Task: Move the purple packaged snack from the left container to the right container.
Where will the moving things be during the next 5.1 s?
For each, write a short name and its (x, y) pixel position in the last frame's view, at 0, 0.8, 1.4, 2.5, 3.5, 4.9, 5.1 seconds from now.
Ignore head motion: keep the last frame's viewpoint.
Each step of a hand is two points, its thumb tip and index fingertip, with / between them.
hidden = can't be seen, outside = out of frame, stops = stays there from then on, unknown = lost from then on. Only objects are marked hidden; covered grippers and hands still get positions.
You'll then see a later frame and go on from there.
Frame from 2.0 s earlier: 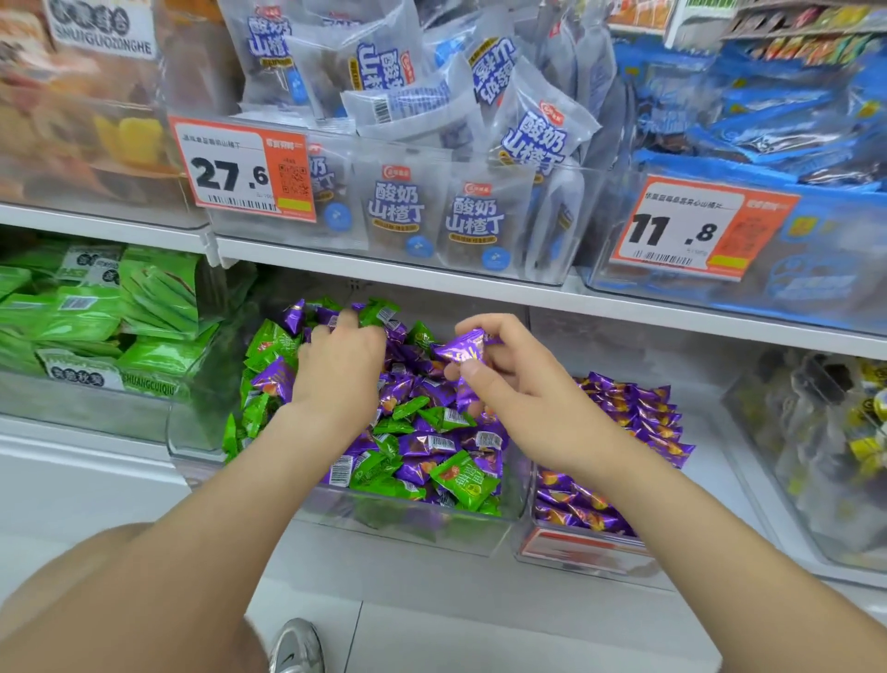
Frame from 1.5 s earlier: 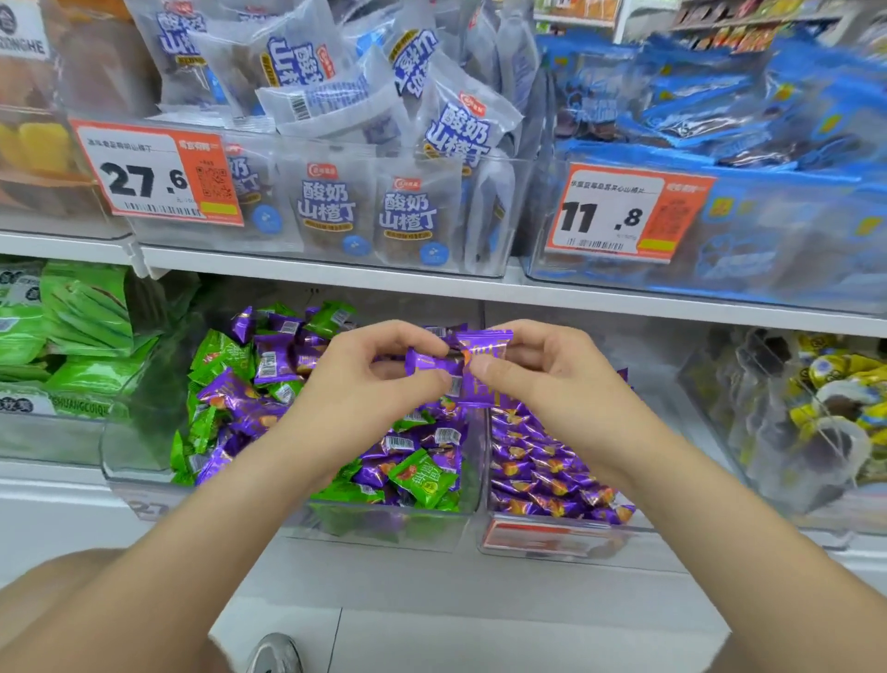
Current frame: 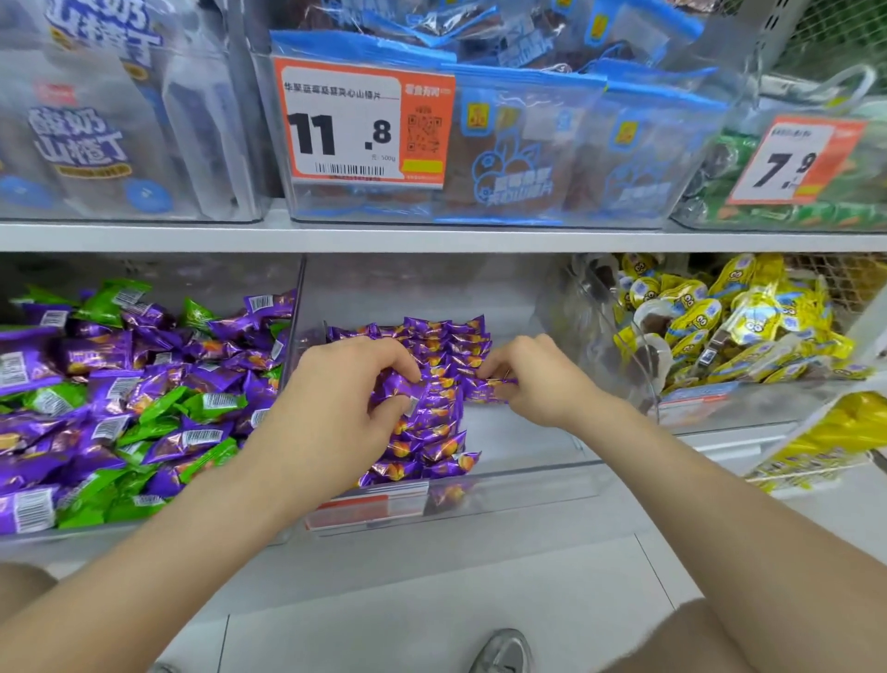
small purple snack packet: (401, 390) (396, 393) (418, 389) (487, 394) hidden hidden hidden
small purple snack packet: hidden hidden hidden hidden hidden (117, 367) (152, 336)
left hand: (409, 396)/(419, 378) (407, 404)/(419, 386) (411, 395)/(423, 366) (433, 428)/(446, 431) (326, 378)/(334, 382) (91, 441)/(94, 412) (94, 365)/(121, 372)
right hand: (506, 387)/(485, 378) (498, 381)/(480, 376) (497, 365)/(482, 347) (502, 415)/(504, 395) (422, 354)/(392, 358) (126, 349)/(116, 360) (154, 347)/(144, 338)

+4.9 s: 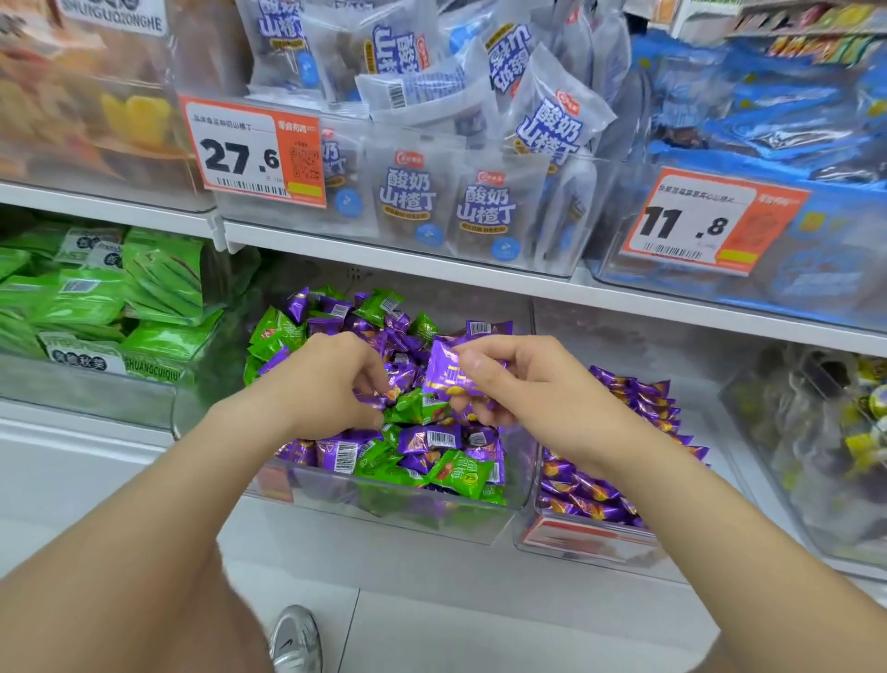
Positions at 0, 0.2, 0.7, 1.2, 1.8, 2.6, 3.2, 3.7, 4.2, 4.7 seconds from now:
small purple snack packet: (450, 370) (473, 351) (569, 368) (690, 470) (684, 477) (679, 494) (684, 487) (681, 485) (686, 480) hidden
small purple snack packet: (394, 382) (411, 382) (513, 376) (624, 457) (636, 471) (630, 464) (633, 469) (636, 470) (649, 470) (697, 476)
left hand: (381, 416)/(386, 394) (409, 361)/(429, 371) (530, 389)/(546, 354) (629, 471)/(659, 446) (640, 480)/(666, 457) (634, 474)/(656, 451) (637, 476)/(661, 457) (637, 481)/(660, 463) (663, 482)/(685, 456) (730, 497)/(714, 462)
right hand: (465, 359)/(446, 364) (476, 361)/(464, 351) (586, 366)/(560, 364) (700, 486)/(696, 465) (685, 498)/(693, 471) (683, 492)/(690, 475) (687, 508)/(711, 473) (691, 497)/(686, 477) (686, 468)/(690, 461) (706, 487)/(690, 470)

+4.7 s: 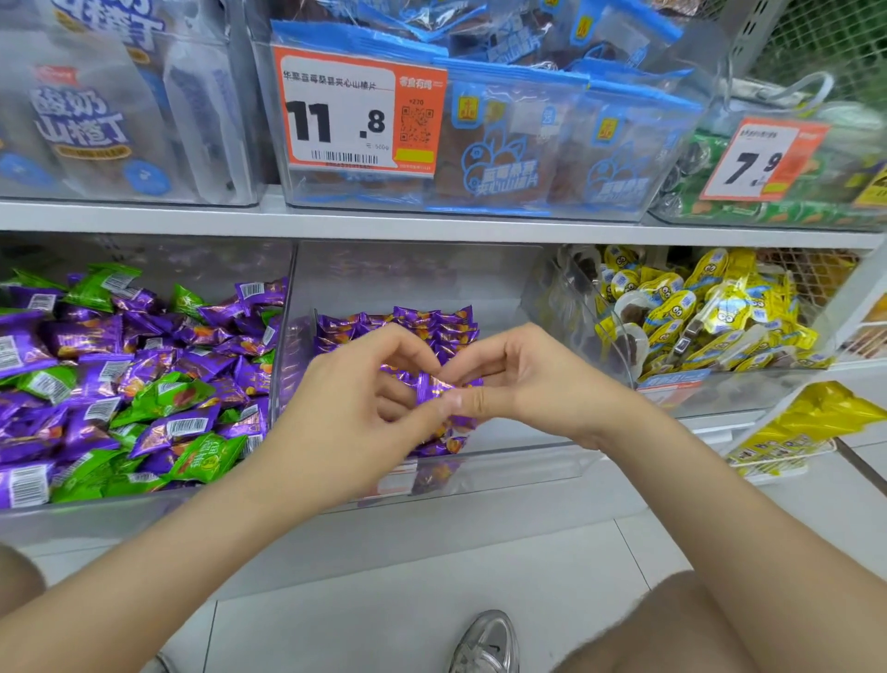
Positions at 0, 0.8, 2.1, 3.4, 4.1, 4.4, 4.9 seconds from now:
small purple snack packet: (435, 393) (482, 417) hidden hidden hidden hidden hidden
small purple snack packet: hidden hidden hidden (485, 408) (481, 426) (479, 425) hidden
small purple snack packet: hidden hidden hidden (380, 400) (408, 405) (410, 401) (446, 382)
left hand: (455, 405)/(436, 376) (423, 439)/(421, 456) (71, 431)/(68, 408) (395, 418)/(407, 391) (408, 423)/(427, 391) (426, 419)/(415, 381) (436, 384)/(444, 377)
right hand: (450, 401)/(442, 388) (484, 418)/(472, 404) (173, 444)/(167, 416) (486, 411)/(479, 394) (494, 441)/(486, 415) (489, 428)/(478, 393) (448, 404)/(445, 376)

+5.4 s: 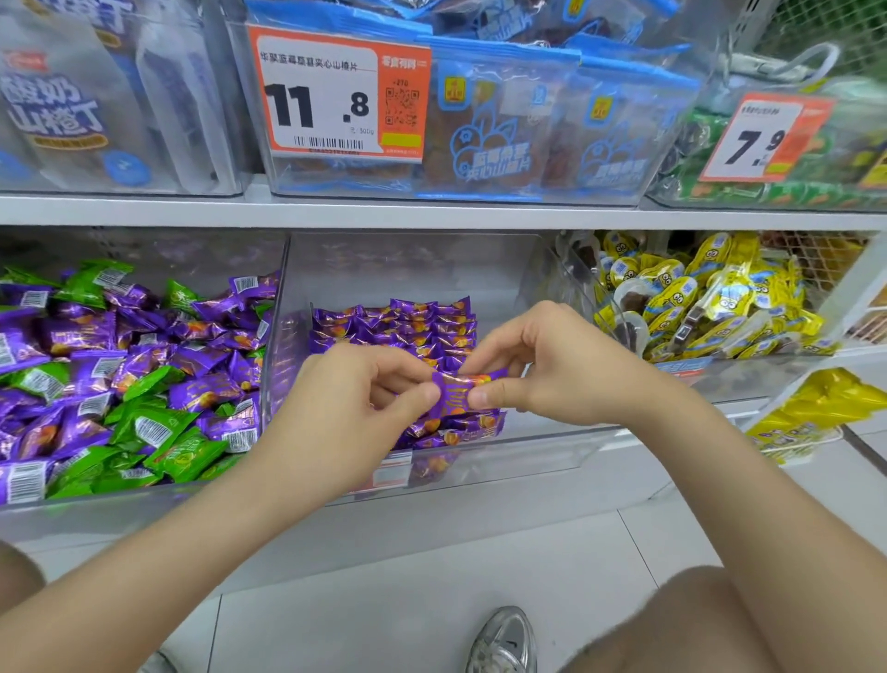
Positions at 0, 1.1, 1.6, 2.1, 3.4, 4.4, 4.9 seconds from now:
small purple snack packet: hidden hidden hidden hidden (347, 348) (485, 456) (483, 455)
small purple snack packet: hidden hidden hidden hidden (237, 357) (411, 401) (417, 396)
left hand: (435, 389)/(440, 390) (404, 409)/(416, 414) (118, 403)/(132, 362) (77, 470)/(54, 464) (324, 350)/(333, 345) (415, 421)/(448, 376) (411, 409)/(450, 368)
right hand: (470, 400)/(465, 378) (463, 373)/(469, 381) (237, 383)/(204, 375) (215, 421)/(210, 407) (350, 349)/(346, 350) (525, 423)/(495, 438) (510, 408)/(497, 431)

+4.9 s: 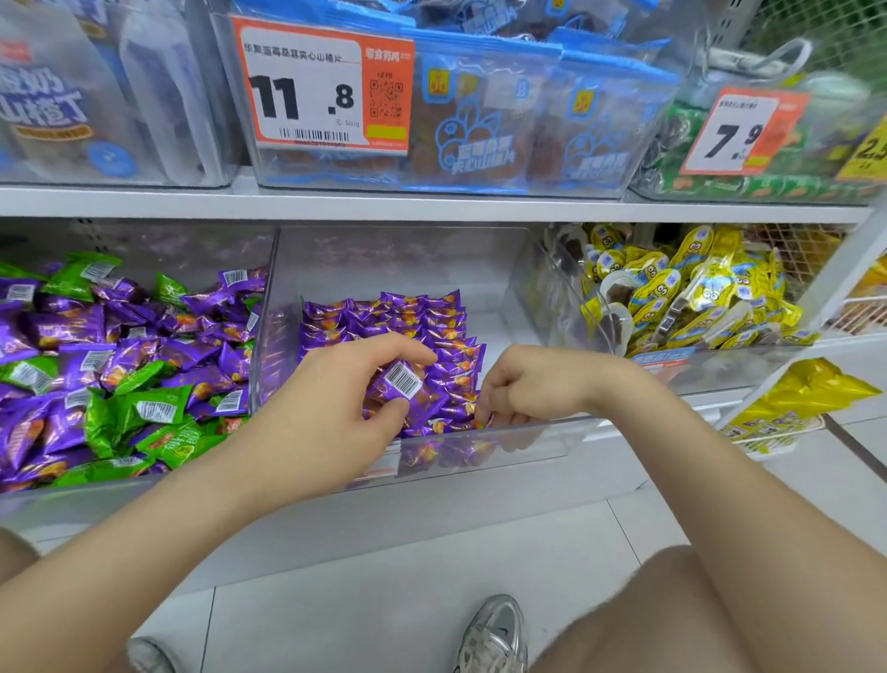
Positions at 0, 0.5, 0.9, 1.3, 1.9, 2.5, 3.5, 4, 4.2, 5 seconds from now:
small purple snack packet: (403, 384) (422, 363) (437, 339) (492, 302) (464, 305) hidden (443, 305) stops
small purple snack packet: hidden hidden hidden hidden hidden hidden (251, 305) (225, 326) (176, 374) hidden
left hand: (400, 398)/(437, 358) (414, 355)/(405, 339) (423, 343)/(428, 340) (444, 394)/(440, 369) (424, 392)/(415, 392) (358, 355)/(366, 352) (247, 350)/(250, 288) (215, 333)/(212, 329) (173, 383)/(180, 371) (105, 396)/(125, 348)
right hand: (498, 398)/(485, 421) (428, 401)/(412, 333) (440, 348)/(434, 357) (504, 310)/(509, 301) (507, 304)/(491, 292) (419, 281)/(398, 280) (262, 292)/(279, 284) (251, 315)/(259, 280) (236, 342)/(196, 291) (227, 361)/(181, 334)

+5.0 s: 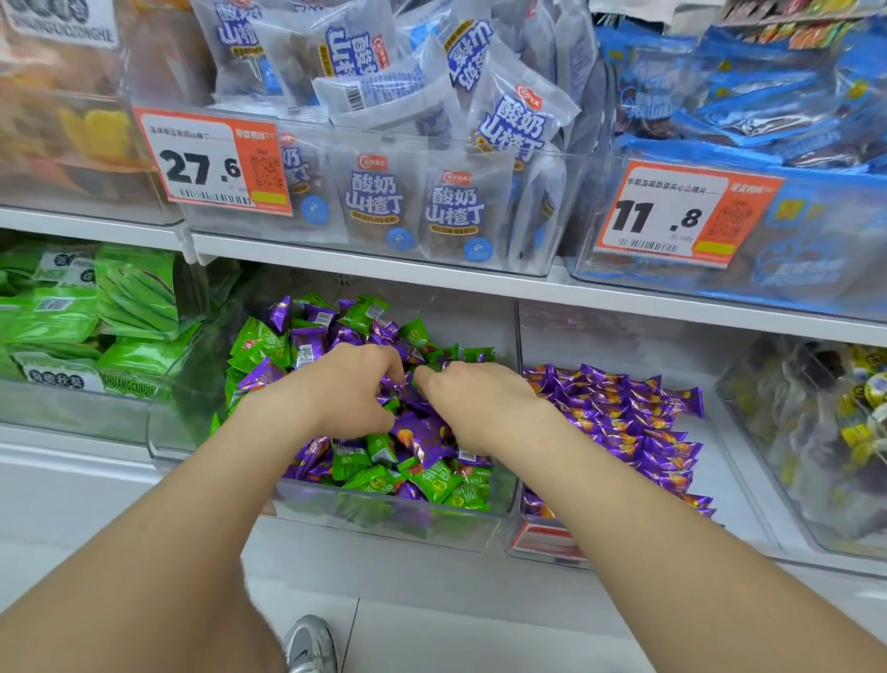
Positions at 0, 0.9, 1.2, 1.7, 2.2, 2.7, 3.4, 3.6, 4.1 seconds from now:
small purple snack packet: hidden (534, 360) (612, 393) (704, 394) (705, 392) (685, 405) (674, 405) stops
small purple snack packet: hidden (488, 390) (550, 378) (657, 415) (656, 432) (654, 434) stops
left hand: (386, 420)/(399, 381) (502, 397)/(495, 363) (573, 400)/(569, 362) (658, 427)/(671, 397) (653, 437)/(662, 409) stops
right hand: (469, 409)/(436, 377) (509, 383)/(541, 360) (613, 374)/(606, 392) (718, 414)/(701, 381) (711, 402)/(723, 393) (712, 411)/(708, 394) (693, 415)/(683, 397) (689, 417)/(690, 400) (697, 405)/(683, 391)

